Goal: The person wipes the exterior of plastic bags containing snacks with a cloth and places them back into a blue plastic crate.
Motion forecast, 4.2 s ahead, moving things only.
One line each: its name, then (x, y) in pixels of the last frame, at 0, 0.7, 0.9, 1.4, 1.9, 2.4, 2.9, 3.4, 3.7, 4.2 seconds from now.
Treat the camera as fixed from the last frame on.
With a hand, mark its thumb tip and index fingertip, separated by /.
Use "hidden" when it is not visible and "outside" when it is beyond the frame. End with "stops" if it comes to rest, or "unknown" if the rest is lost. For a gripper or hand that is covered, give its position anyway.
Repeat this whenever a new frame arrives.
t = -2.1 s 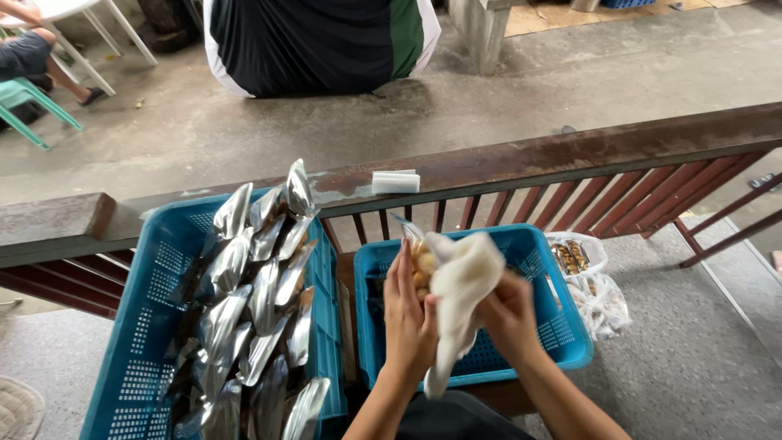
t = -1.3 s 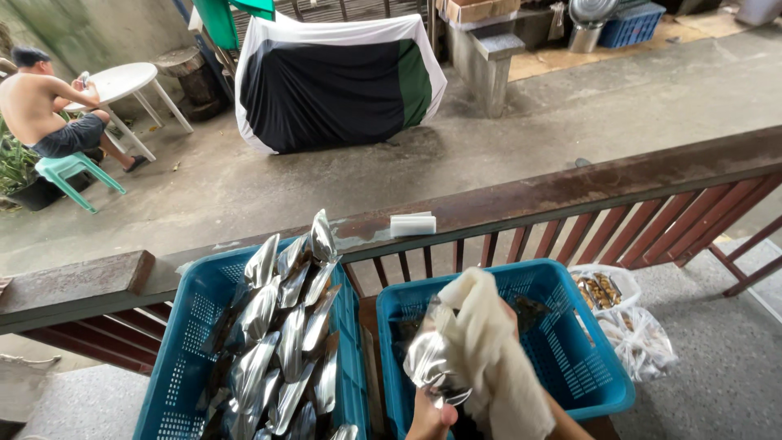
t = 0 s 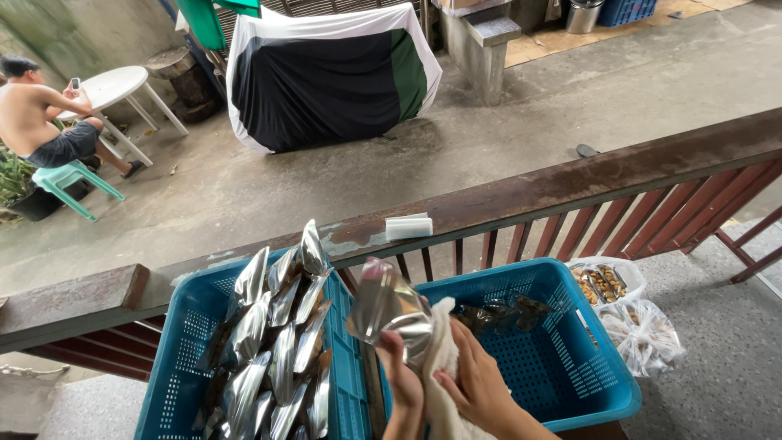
white cloth: (442, 373) (474, 376) (487, 380) (477, 400) (481, 399) (504, 408) (653, 407) (583, 384) (546, 382) (530, 378)
foil snack pouch: (393, 315) (422, 316) (425, 331) (424, 303) (429, 308) (435, 340) (525, 393) (526, 339) (513, 344) (510, 332)
left hand: (389, 332)/(398, 311) (388, 308)/(394, 295) (381, 321)/(414, 304) (419, 325)/(432, 313) (422, 332)/(433, 320) (392, 329)/(418, 312) (516, 382)/(525, 360) (477, 380)/(474, 363) (460, 422)/(462, 409) (450, 419)/(452, 407)
right hand: (438, 368)/(449, 318) (482, 372)/(478, 346) (489, 363)/(477, 339) (431, 309)/(443, 280) (435, 323)/(452, 287) (510, 378)/(502, 363) (555, 371)/(546, 339) (553, 343)/(530, 329) (526, 341)/(514, 334) (513, 335)/(506, 314)

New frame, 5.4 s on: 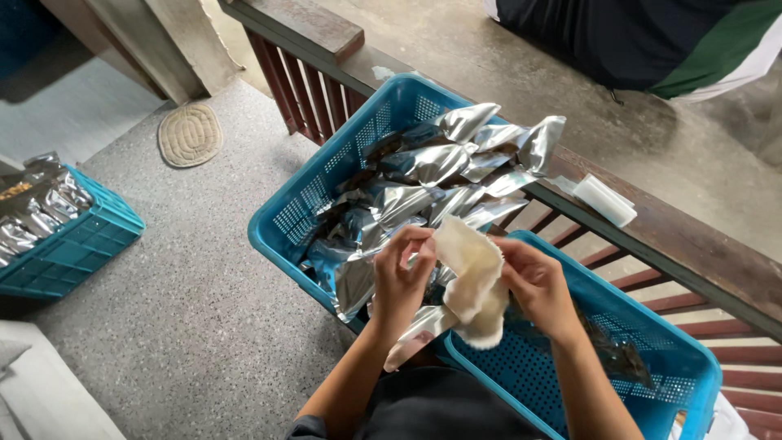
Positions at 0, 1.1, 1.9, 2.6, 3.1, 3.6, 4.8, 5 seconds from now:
white cloth: (473, 279) (379, 267) (395, 261) (658, 418) (636, 424) (640, 413) (639, 375) (645, 397)
foil snack pouch: hidden (312, 253) (369, 279) (604, 399) (583, 403) (587, 409) (578, 408) (584, 409)
left hand: (432, 243)/(435, 238) (347, 294)/(332, 261) (335, 250)/(329, 236) (630, 331)/(630, 331) (602, 347)/(622, 341) (627, 331)/(609, 347) (609, 337)/(611, 337) (616, 329)/(623, 347)
right hand: (496, 265)/(485, 243) (350, 244)/(354, 232) (390, 240)/(377, 221) (695, 378)/(688, 370) (668, 398)/(662, 384) (650, 387)/(651, 367) (618, 375)/(650, 360) (642, 367)/(639, 355)

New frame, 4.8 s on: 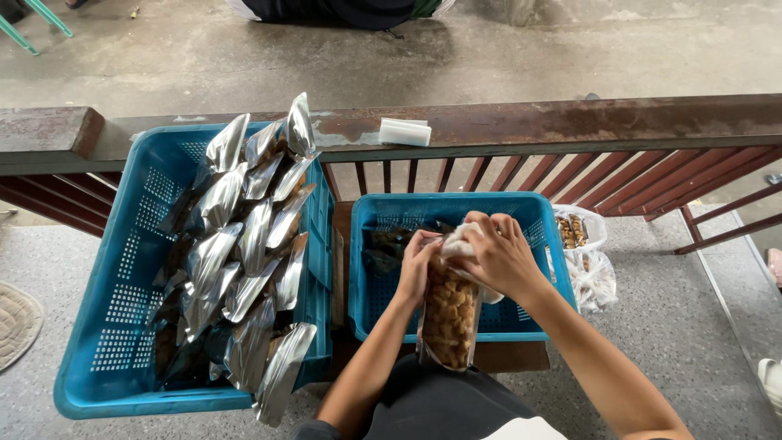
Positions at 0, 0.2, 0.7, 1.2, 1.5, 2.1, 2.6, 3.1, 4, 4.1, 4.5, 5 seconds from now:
white cloth: (467, 254) (480, 266) (475, 260) (466, 242) (487, 255) (487, 274) (486, 275) (486, 280) (442, 233) (422, 219) (414, 239) (403, 220)
foil snack pouch: (450, 310) (453, 309) (450, 303) (453, 299) (449, 294) (451, 298) (446, 298) (443, 297) (413, 239) (429, 290) (363, 205) (365, 201)
left hand: (438, 240)/(441, 239) (434, 232)/(450, 241) (436, 230)/(453, 230) (434, 228)/(449, 228) (439, 230)/(451, 229) (431, 237)/(441, 226) (420, 231)/(433, 234) (412, 226)/(425, 239) (425, 252)/(427, 212) (388, 254)/(418, 211) (314, 230)/(357, 203) (358, 247)/(384, 212)
right hand: (455, 266)/(466, 238) (465, 247)/(458, 239) (468, 256)/(464, 233) (465, 258)/(457, 228) (495, 248)/(489, 235) (454, 239)/(449, 227) (478, 252)/(480, 240) (473, 243)/(476, 232) (408, 274)/(411, 227) (412, 255)/(407, 208) (397, 310)/(376, 290) (393, 259)/(399, 208)

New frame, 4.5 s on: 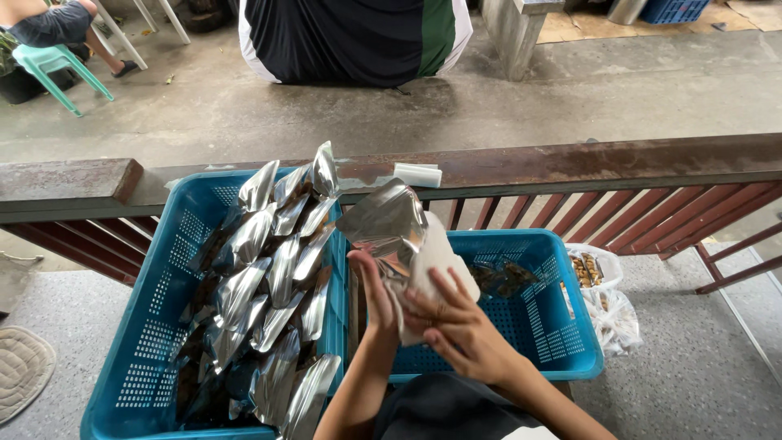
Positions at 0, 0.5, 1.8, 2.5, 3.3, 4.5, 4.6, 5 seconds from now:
white cloth: (440, 269) (430, 251) (454, 304) (447, 324) (506, 357) (571, 358) (568, 358) (530, 318)
foil snack pouch: (391, 238) (393, 234) (454, 242) (431, 250) (453, 271) (537, 289) (531, 289) (523, 288)
left hand: (346, 262)/(383, 238) (387, 278)/(408, 246) (414, 270)/(430, 235) (419, 278)/(436, 255) (425, 251)/(426, 231) (523, 280)/(527, 280) (517, 281)/(521, 280) (513, 284)/(522, 276)
right hand: (426, 338)/(405, 318) (421, 288)/(427, 240) (443, 309)/(439, 263) (432, 295)/(461, 247) (560, 299)/(523, 311) (555, 296)/(542, 275) (549, 299)/(538, 283) (527, 296)/(540, 271)

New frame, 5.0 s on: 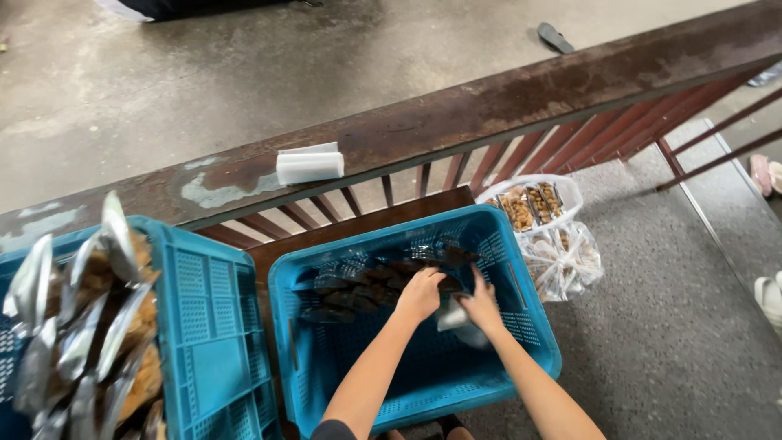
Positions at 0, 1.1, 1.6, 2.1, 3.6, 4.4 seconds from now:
white cloth: (462, 320) outside outside outside outside outside
left hand: (437, 285)/(446, 274) outside outside outside outside outside
right hand: (456, 293)/(470, 258) outside (304, 403)/(282, 399) (355, 396)/(321, 406) outside outside

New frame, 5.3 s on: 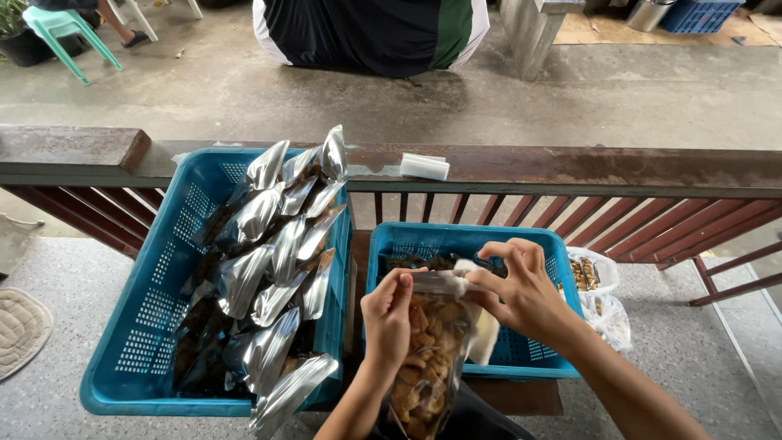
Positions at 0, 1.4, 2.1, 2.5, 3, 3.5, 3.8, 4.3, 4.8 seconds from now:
white cloth: (480, 315) (479, 318) (485, 280) (475, 269) (453, 247) (461, 287) (468, 307) (489, 334) (478, 303)
foil snack pouch: (428, 354) (430, 351) (437, 334) (445, 257) (432, 269) (424, 256) (402, 256) (466, 264) (450, 244)
left hand: (409, 273)/(429, 274) (417, 271)/(418, 277) (400, 254)/(412, 256) (444, 282)/(441, 242) (441, 308)/(449, 256) (418, 284)/(439, 259) (367, 279)/(395, 247) (420, 243)/(407, 234) (404, 252)/(436, 241)
right hand: (466, 301)/(469, 288) (472, 291)/(479, 269) (487, 279)/(472, 268) (476, 280)/(460, 274) (451, 269)/(462, 224) (438, 295)/(463, 260) (432, 325)/(459, 291) (512, 320)/(513, 305) (450, 333)/(438, 286)

